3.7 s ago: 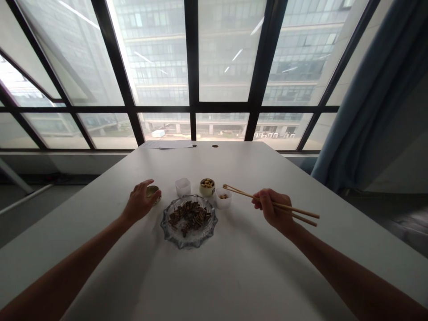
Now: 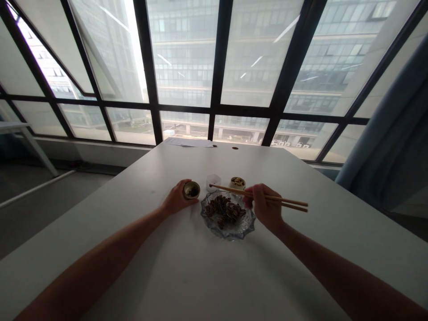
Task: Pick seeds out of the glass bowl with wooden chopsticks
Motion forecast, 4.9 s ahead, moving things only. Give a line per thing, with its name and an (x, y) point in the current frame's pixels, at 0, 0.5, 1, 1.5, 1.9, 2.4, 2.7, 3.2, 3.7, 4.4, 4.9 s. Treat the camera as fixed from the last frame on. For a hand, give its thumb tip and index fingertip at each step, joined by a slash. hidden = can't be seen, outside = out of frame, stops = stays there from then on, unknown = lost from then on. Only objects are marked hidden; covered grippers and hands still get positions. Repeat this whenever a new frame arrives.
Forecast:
wooden chopsticks: (257, 196) (220, 195) (248, 199) (252, 203) (260, 198) (251, 205) (251, 207) (250, 209) (253, 196) (283, 190) (279, 192)
small green ceramic cup: (191, 191) (191, 190) (190, 189) (191, 189) (191, 189) (190, 189) (191, 190) (190, 190) (191, 189) (189, 187) (185, 184)
left hand: (197, 200)/(192, 182) (198, 200)/(192, 182) (198, 197)/(190, 181) (197, 197)/(191, 181) (197, 197)/(190, 181) (197, 197)/(191, 181) (197, 196)/(190, 181) (197, 196)/(190, 181) (197, 197)/(190, 181) (198, 189)/(187, 175) (217, 186)/(218, 169)
right hand: (254, 185)/(246, 194) (206, 192)/(211, 199) (239, 195)/(243, 204) (240, 197)/(245, 209) (250, 189)/(247, 202) (239, 199)/(242, 213) (238, 200)/(242, 214) (237, 204)/(241, 214) (251, 183)/(246, 196) (269, 180)/(267, 195) (263, 186)/(267, 202)

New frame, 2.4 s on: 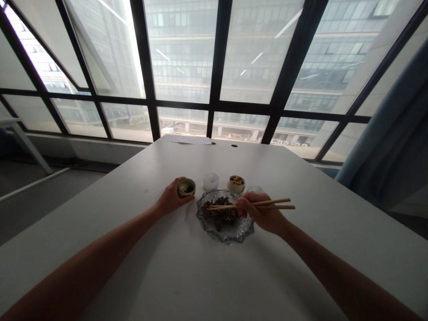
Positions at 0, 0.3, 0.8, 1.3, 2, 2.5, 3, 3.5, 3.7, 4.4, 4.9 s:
wooden chopsticks: (250, 206) (251, 208) (249, 210) (253, 196) (286, 189) (282, 191) (279, 190) (264, 181) (263, 191) (261, 210) (257, 218)
left hand: (193, 196)/(186, 179) (192, 196)/(186, 179) (193, 195)/(186, 179) (193, 196)/(185, 180) (194, 187)/(183, 173) (215, 184)/(216, 166) (215, 183)/(217, 164) (216, 185)/(216, 167) (216, 185)/(214, 167) (191, 187)/(183, 176) (191, 192)/(182, 178)
right hand: (237, 200)/(241, 214) (236, 201)/(241, 215) (235, 204)/(239, 215) (251, 182)/(245, 195) (271, 179)/(268, 195) (264, 184)/(268, 202) (264, 178)/(262, 194) (258, 169)/(251, 184) (250, 180)/(249, 196) (247, 207)/(253, 217) (240, 214)/(245, 219)

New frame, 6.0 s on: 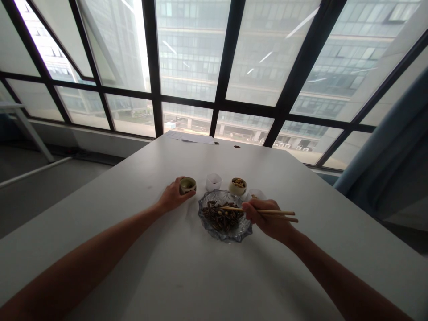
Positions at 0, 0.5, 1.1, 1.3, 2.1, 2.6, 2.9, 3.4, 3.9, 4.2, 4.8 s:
wooden chopsticks: (258, 212) (266, 209) (268, 233) (268, 217) (262, 199) (260, 201) (251, 207) (260, 203) (268, 200) (270, 203) (268, 204)
right hand: (243, 204)/(250, 221) (269, 198)/(258, 207) (266, 226)/(255, 228) (273, 208)/(259, 216) (249, 184)/(244, 201) (246, 187)/(243, 203) (234, 198)/(239, 215) (247, 190)/(249, 207) (257, 186)/(255, 203) (254, 195)/(257, 211) (252, 197)/(255, 210)

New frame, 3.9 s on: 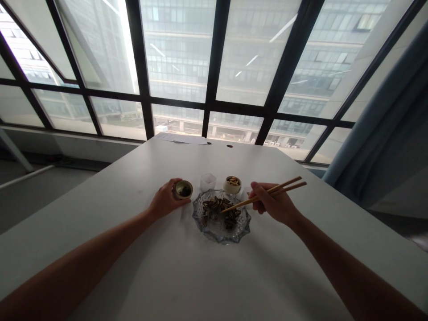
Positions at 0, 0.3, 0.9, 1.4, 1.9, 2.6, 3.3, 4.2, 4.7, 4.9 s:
wooden chopsticks: (263, 196) (265, 199) (264, 200) (259, 193) (276, 204) (289, 188) (283, 182) (254, 207) (268, 202) (271, 197)
translucent white plastic cup: (207, 182) (207, 182) (207, 182) (207, 182) (207, 182) (207, 182) (214, 176) (215, 180) stops
left hand: (189, 199)/(181, 181) (189, 198)/(181, 180) (189, 196)/(180, 180) (189, 196)/(180, 180) (189, 198)/(182, 180) (198, 180)/(188, 165) (213, 185)/(218, 166) (218, 185)/(213, 169) (186, 184)/(178, 174) (186, 188)/(176, 175)
right hand: (251, 182)/(251, 200) (249, 191)/(253, 208) (247, 194)/(251, 208) (258, 176)/(254, 192) (263, 192)/(259, 207) (276, 175)/(269, 191) (286, 162)/(273, 181) (240, 197)/(243, 212) (252, 195)/(256, 212) (259, 184)/(255, 201)

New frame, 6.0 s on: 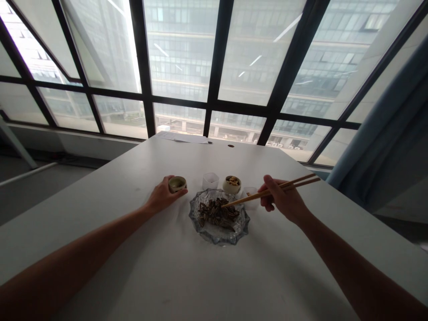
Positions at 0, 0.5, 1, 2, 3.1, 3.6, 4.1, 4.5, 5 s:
wooden chopsticks: (271, 192) (271, 197) (272, 189) (212, 192) (266, 208) (266, 219) (267, 213) (267, 211) (265, 208)
right hand: (263, 175)/(260, 193) (257, 183)/(256, 200) (273, 170)/(266, 189) (194, 191)/(201, 196) (254, 194)/(248, 209) (256, 204)/(248, 215) (263, 199)/(253, 209) (268, 196)/(255, 207) (273, 193)/(260, 206)

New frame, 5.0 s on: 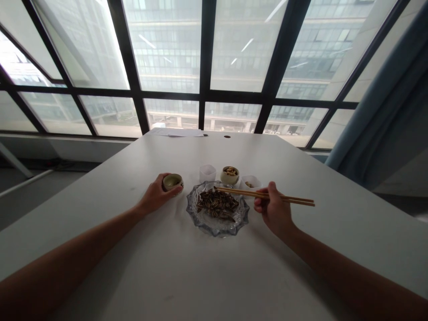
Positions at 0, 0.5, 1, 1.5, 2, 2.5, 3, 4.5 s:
wooden chopsticks: (263, 195) (268, 217) (263, 218) (263, 209) (270, 190) (269, 195) (272, 182) (266, 187)
translucent white plastic cup: (207, 174) (207, 174) (207, 174) (207, 174) (207, 174) (212, 165) (209, 169) (203, 174)
left hand: (181, 187)/(172, 177) (181, 187)/(172, 177) (181, 189)/(171, 174) (180, 185)/(169, 173) (205, 175)/(198, 158) (210, 175)/(214, 154) (212, 175)/(208, 155) (180, 181)/(168, 169)
right hand: (271, 179)/(259, 193) (260, 209)/(249, 210) (259, 212)/(247, 214) (259, 200)/(249, 206) (280, 175)/(262, 187) (264, 190)/(251, 191) (261, 164)/(250, 182) (245, 179)/(251, 196)

